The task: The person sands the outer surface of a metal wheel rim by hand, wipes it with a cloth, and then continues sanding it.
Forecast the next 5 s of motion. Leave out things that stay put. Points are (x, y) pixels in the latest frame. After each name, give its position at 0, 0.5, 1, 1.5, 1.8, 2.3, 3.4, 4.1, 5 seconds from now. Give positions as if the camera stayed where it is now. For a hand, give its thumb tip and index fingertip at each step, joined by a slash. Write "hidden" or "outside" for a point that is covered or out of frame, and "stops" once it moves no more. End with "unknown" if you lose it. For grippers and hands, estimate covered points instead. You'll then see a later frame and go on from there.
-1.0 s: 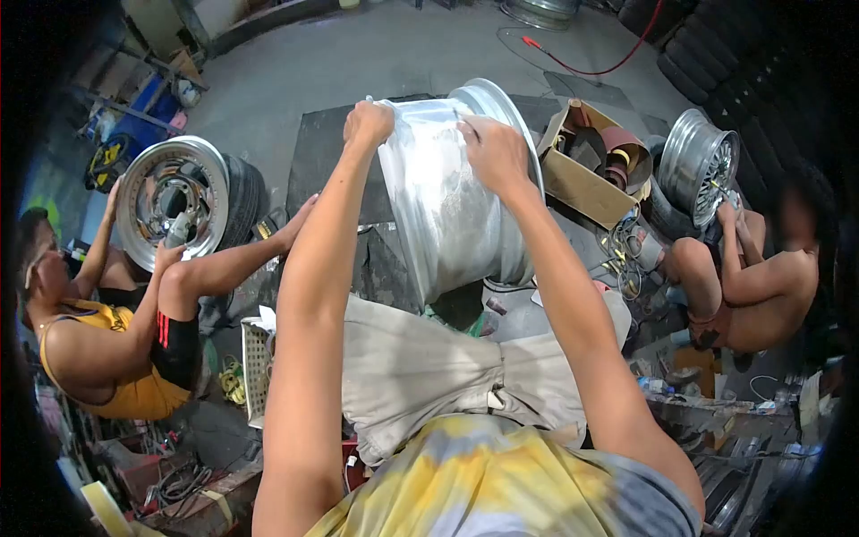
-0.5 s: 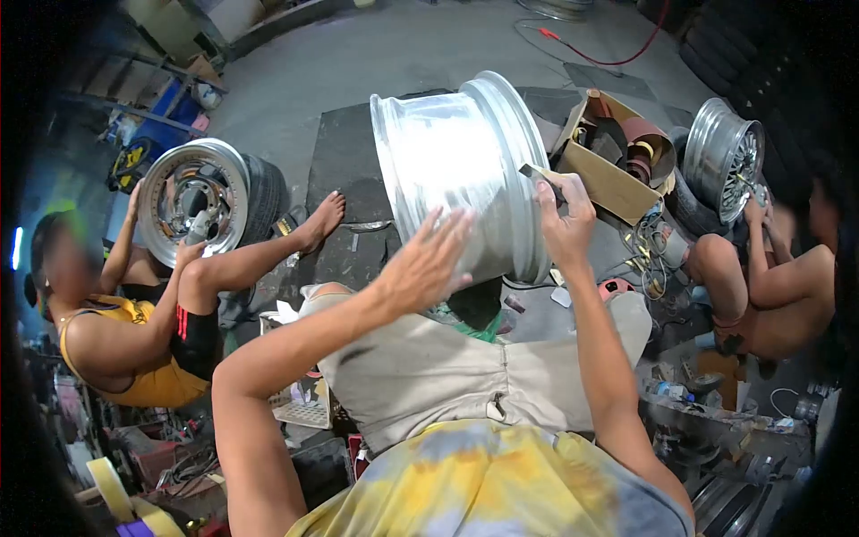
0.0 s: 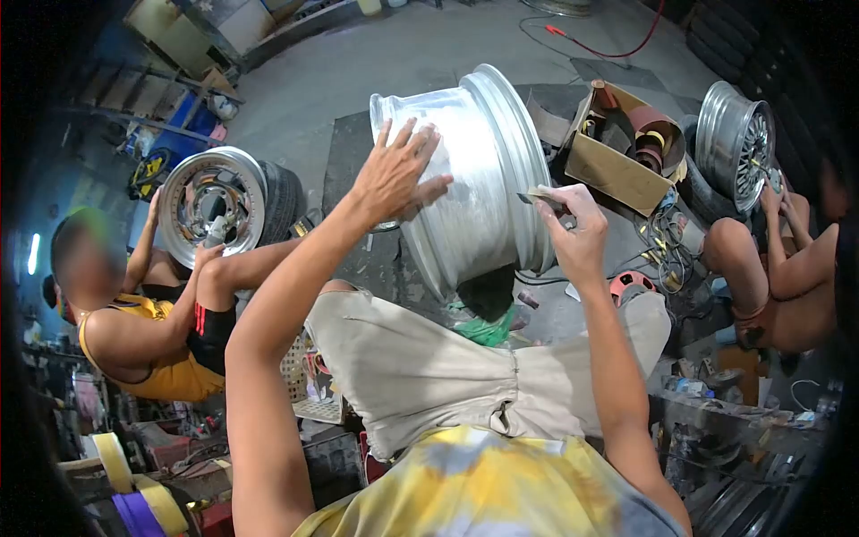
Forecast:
small folded piece of sandpaper: (534, 196) (517, 210) (519, 214) (533, 204) (531, 199) (465, 161) (447, 125) (443, 141) (426, 131)
left hand: (447, 177)/(433, 134) (443, 176)/(435, 138) (422, 184)/(420, 148) (482, 213)/(476, 159) (491, 211)/(480, 154) (387, 103)/(379, 116) (389, 114)/(388, 116) (389, 104)/(388, 112) (386, 102)/(386, 108)
right hand: (544, 205)/(546, 188) (523, 213)/(527, 209) (521, 218)/(530, 213) (529, 211)/(539, 211) (529, 207)/(532, 209) (466, 172)/(465, 152) (443, 141)/(448, 124) (443, 156)/(439, 135) (426, 146)/(423, 131)

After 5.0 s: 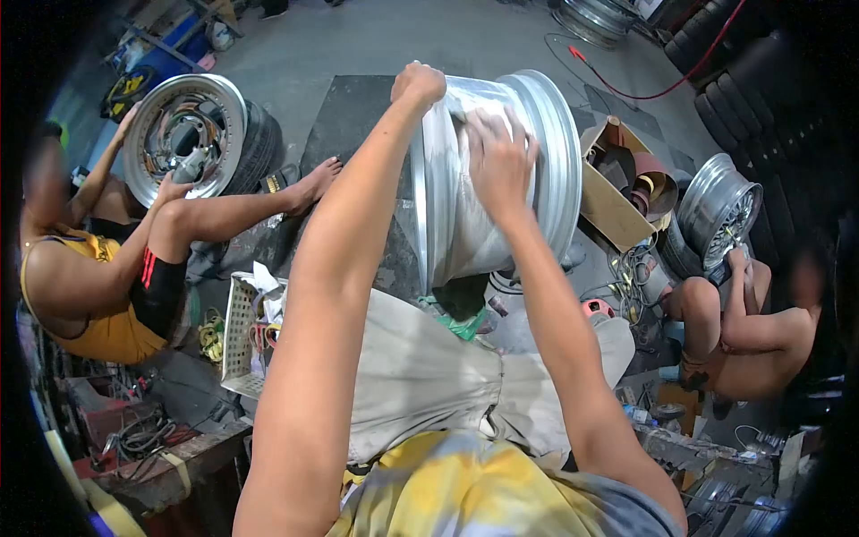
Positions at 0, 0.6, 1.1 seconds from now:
right hand: (472, 136)/(472, 119) (509, 313)/(520, 309) (459, 303)/(454, 293)

